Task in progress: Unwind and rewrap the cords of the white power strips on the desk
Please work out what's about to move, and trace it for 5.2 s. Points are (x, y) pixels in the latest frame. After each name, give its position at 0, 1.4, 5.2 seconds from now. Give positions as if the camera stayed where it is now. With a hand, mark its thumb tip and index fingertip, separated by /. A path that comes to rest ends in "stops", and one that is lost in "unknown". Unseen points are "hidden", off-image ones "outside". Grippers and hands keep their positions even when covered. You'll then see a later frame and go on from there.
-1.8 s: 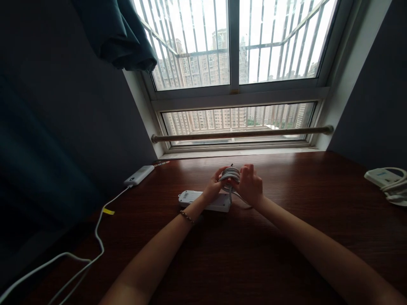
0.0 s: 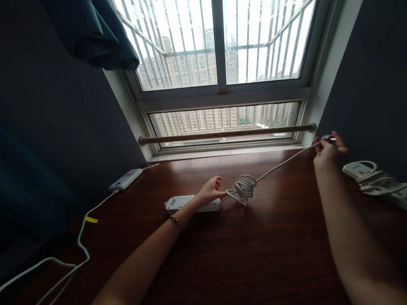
white power strip with grey cord: (193, 204) (200, 174) (203, 171)
wide white power strip with cream cord: (378, 183) (378, 183) (234, 208)
left hand: (228, 194)/(223, 182) (225, 169)/(223, 165) (231, 204)/(235, 207)
right hand: (319, 141)/(332, 131) (292, 164)/(294, 157) (227, 210)/(233, 213)

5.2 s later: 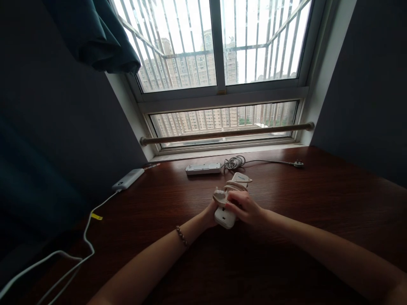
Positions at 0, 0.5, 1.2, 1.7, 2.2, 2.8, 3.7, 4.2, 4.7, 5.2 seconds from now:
wide white power strip with cream cord: (231, 200) (229, 193) (233, 196) (227, 191) (230, 192) (234, 194) (241, 206) (219, 197) (212, 203) (209, 204)
left hand: (230, 200)/(234, 203) (228, 203)/(235, 195) (228, 208)/(236, 196) (227, 198)/(231, 187) (234, 197)/(232, 184) (242, 202)/(226, 175) (242, 210)/(248, 201) (217, 200)/(227, 191) (210, 211)/(222, 192) (205, 213)/(218, 195)
right hand: (226, 204)/(232, 208) (248, 168)/(251, 178) (251, 163)/(249, 176) (230, 185)/(237, 195) (233, 184)/(231, 178) (237, 178)/(236, 172) (266, 152)/(268, 154) (254, 159)/(258, 159) (248, 168)/(251, 168) (247, 173)/(249, 173)

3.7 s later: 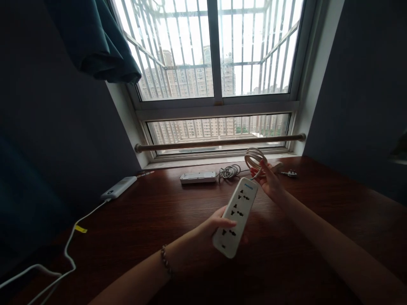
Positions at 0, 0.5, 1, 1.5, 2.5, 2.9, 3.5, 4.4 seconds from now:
wide white power strip with cream cord: (237, 217) (215, 207) (207, 214) (204, 215) (203, 218) (204, 222) stops
left hand: (236, 223)/(242, 213) (211, 212)/(222, 202) (203, 224)/(217, 203) (199, 225)/(213, 206) (225, 190)/(223, 187) (230, 195)/(229, 192) (226, 193)/(226, 189) (225, 193)/(225, 190)
right hand: (260, 163)/(262, 164) (249, 170)/(252, 170) (242, 179)/(246, 179) (242, 183)/(244, 184) (237, 183)/(234, 185) (243, 178)/(243, 177) (235, 194)/(233, 192) (232, 200)/(233, 197)

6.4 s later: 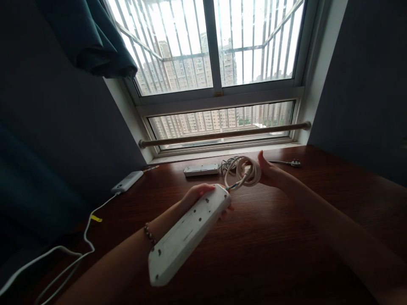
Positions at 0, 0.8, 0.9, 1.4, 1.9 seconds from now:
wide white power strip with cream cord: (189, 233) (168, 270) (164, 267) (181, 189) (196, 186)
left hand: (215, 187)/(228, 192) (191, 244)/(206, 227) (189, 244)/(204, 226) (196, 192)/(196, 186) (209, 192)/(213, 184)
right hand: (257, 150)/(242, 168) (257, 149)/(256, 165) (262, 145)/(260, 163) (256, 182)/(258, 176) (272, 178)/(269, 181)

